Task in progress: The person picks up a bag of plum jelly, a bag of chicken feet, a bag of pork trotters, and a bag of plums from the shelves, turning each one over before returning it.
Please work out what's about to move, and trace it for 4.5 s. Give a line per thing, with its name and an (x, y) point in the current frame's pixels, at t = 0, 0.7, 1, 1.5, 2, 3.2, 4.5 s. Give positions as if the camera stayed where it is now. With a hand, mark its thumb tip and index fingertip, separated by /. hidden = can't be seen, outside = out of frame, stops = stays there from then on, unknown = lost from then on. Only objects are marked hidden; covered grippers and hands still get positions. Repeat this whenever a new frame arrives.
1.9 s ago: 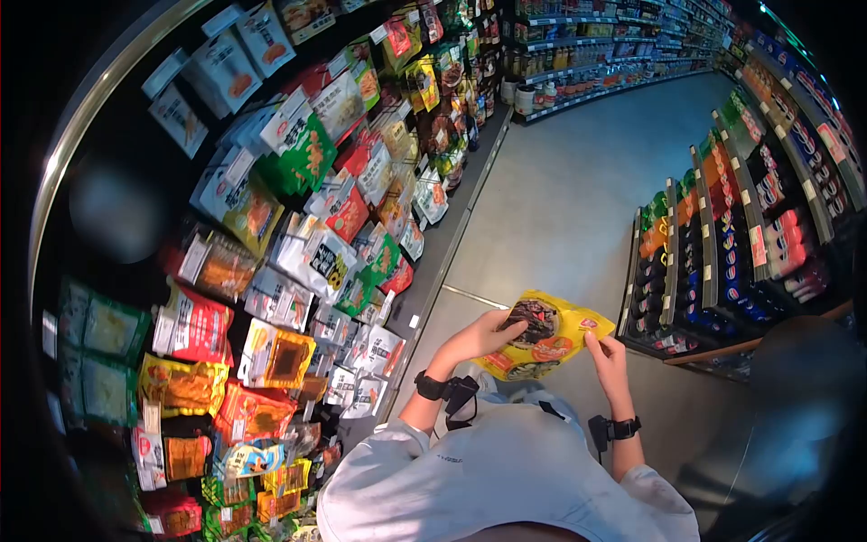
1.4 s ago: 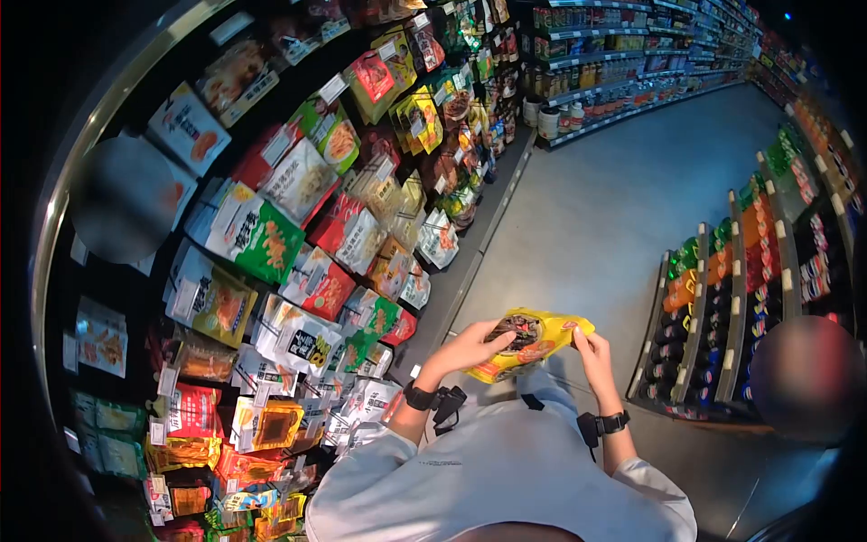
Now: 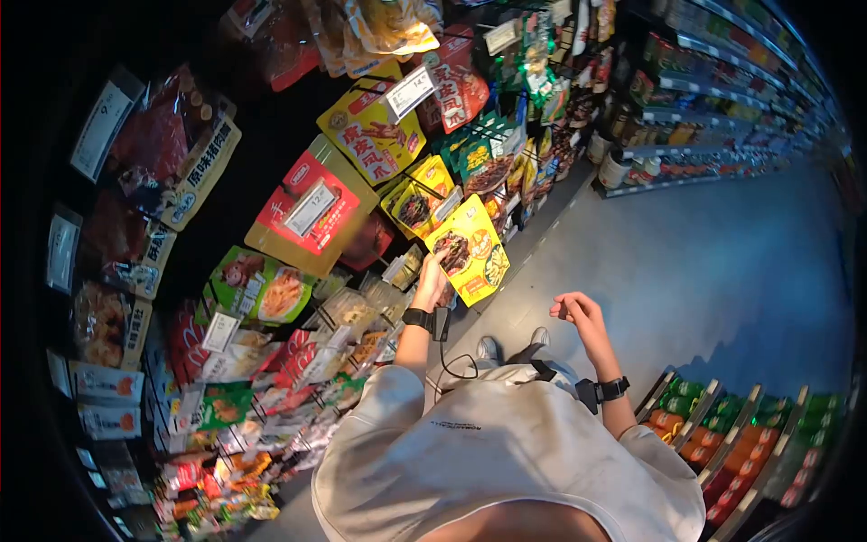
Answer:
yellow snack bag: (467, 251) (454, 238) (460, 222) (457, 225) (437, 224) (432, 219) (432, 219)
left hand: (445, 248)/(453, 241) (433, 242)/(438, 235) (434, 227)/(438, 219) (430, 232)/(434, 223) (414, 216)/(424, 214) (450, 284)/(458, 282) outside
right hand: (569, 298)/(558, 302) (560, 262)/(552, 271) (560, 261)/(550, 269) (561, 259)/(552, 267) (559, 262)/(548, 269) (586, 298)/(576, 304) outside

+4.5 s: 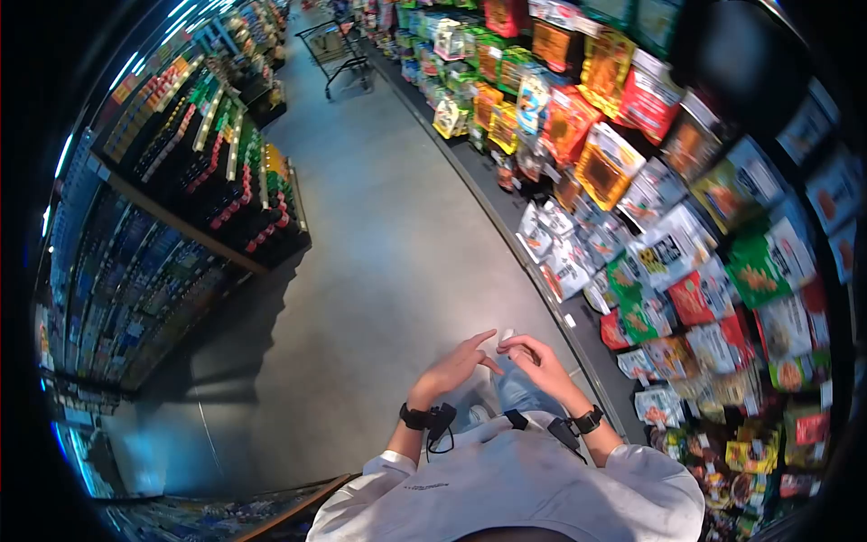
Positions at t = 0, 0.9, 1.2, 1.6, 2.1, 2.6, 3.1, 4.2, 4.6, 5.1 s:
left hand: (478, 351)/(497, 341) (388, 106)/(400, 110) (361, 72)/(370, 75) (352, 40)/(356, 32) (343, 22)/(348, 13) (326, 18)/(325, 22) (314, 16)/(318, 17) (325, 26)/(326, 28) (329, 36)/(332, 39) (329, 28)/(328, 30)
right hand: (514, 352)/(503, 345) (391, 97)/(383, 95) (362, 66)/(356, 64) (365, 46)/(362, 42) (356, 24)/(354, 27) (345, 18)/(344, 21) (341, 18)/(340, 20) (333, 14)/(333, 16) (327, 18)/(327, 20) (325, 19)/(325, 21)

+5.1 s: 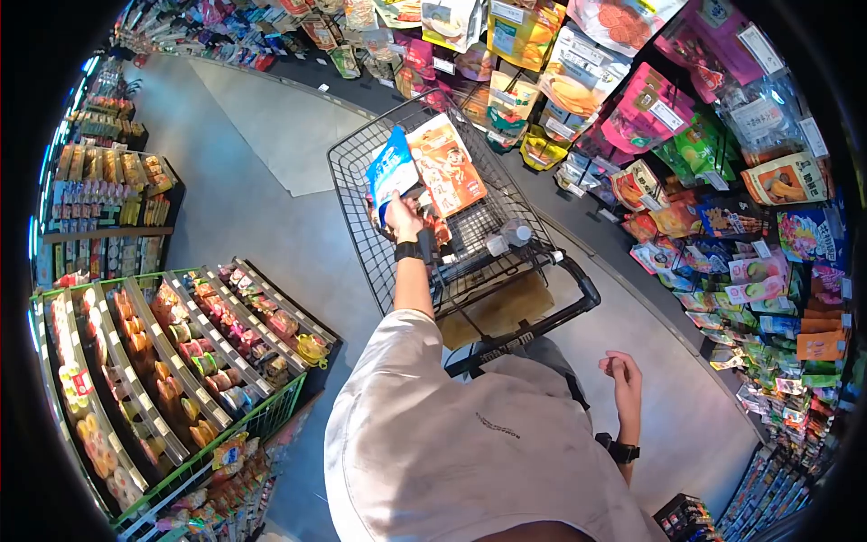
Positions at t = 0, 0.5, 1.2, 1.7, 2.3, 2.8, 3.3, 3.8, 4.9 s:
black bag of chicken feet: (433, 228) (433, 228) (444, 219) (556, 200) (746, 383) (741, 449) (729, 476) (734, 492) (754, 496)
left hand: (394, 189)/(400, 201) (413, 221)/(398, 218) (435, 210)/(431, 215) (548, 192)/(535, 200) (756, 385)/(752, 376) (749, 446)/(748, 443) (732, 471)/(732, 468) (737, 494)/(737, 491) (763, 492)/(761, 490)
right hand: (618, 358)/(608, 355) (607, 359)/(598, 356) (603, 361)/(595, 358) (632, 382)/(627, 375) (685, 462)/(684, 455) (711, 477)/(718, 474) (735, 478)/(738, 476) (732, 499)/(733, 496) (748, 504)/(749, 501)

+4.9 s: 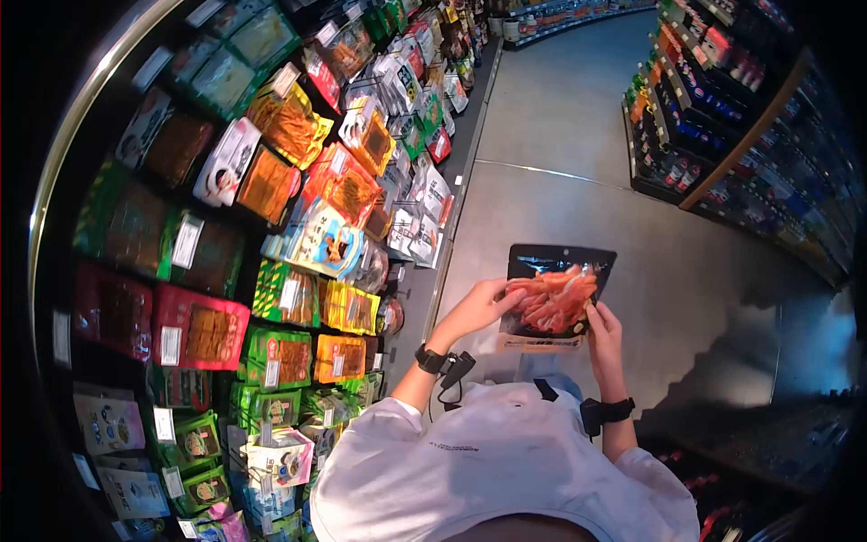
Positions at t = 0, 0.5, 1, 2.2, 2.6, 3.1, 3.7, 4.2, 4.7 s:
black bag of chicken feet: (555, 297) (554, 111) (545, 48) (560, 3) outside outside outside outside outside
left hand: (523, 293)/(525, 288) (536, 104)/(535, 109) (532, 44)/(533, 50) outside outside outside outside outside outside
right hand: (592, 308)/(582, 302) (620, 150)/(611, 154) (586, 72)/(581, 76) (574, 5)/(573, 7) outside outside outside outside outside

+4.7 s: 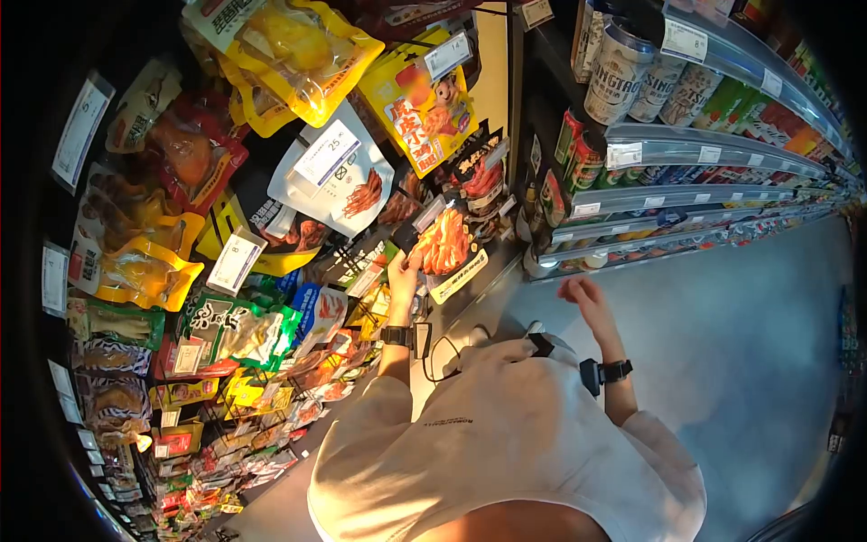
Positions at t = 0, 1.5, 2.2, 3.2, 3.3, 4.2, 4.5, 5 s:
black bag of chicken feet: (444, 248) (432, 225) (415, 210) hidden hidden hidden hidden hidden
left hand: (419, 253)/(421, 247) (399, 232)/(402, 231) (409, 239)/(401, 240) (383, 514)/(402, 501) outside/(402, 531) outside outside outside
right hand: (571, 282)/(563, 285) (551, 281)/(543, 284) (560, 308)/(551, 309) (426, 439)/(428, 443) (403, 474)/(407, 476) (290, 538)/(295, 538) outside outside

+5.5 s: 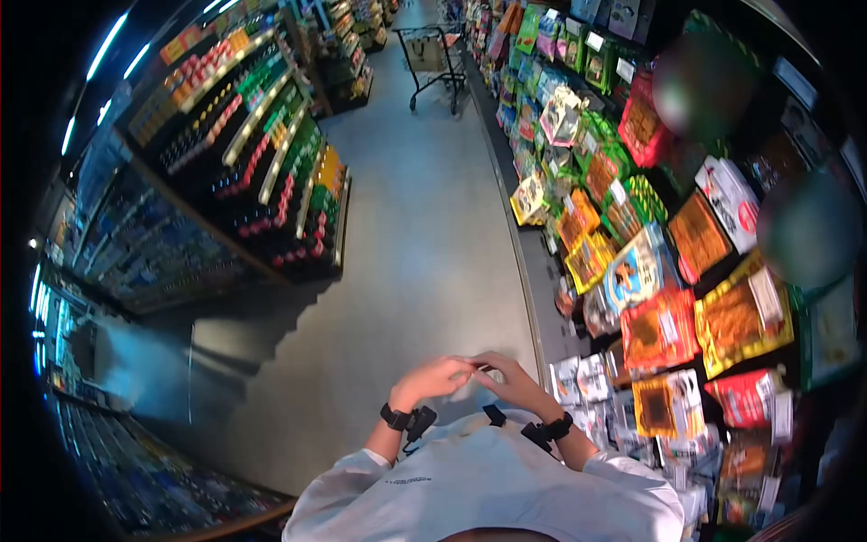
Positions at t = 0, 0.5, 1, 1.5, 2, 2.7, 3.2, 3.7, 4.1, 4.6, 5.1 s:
left hand: (468, 376)/(476, 372) (455, 207)/(463, 208) (429, 119)/(437, 122) (434, 75)/(437, 78) (409, 50)/(411, 52) (416, 19)/(419, 21) outside (453, 4)/(454, 6) (453, 38)/(454, 39) stops
right hand: (478, 375)/(470, 361) (459, 192)/(450, 186) (435, 105)/(429, 101) (438, 65)/(433, 63) (440, 54)/(439, 56) (446, 40)/(445, 42) (460, 24)/(459, 25) (454, 26)/(453, 28) (444, 26)/(443, 28) stops

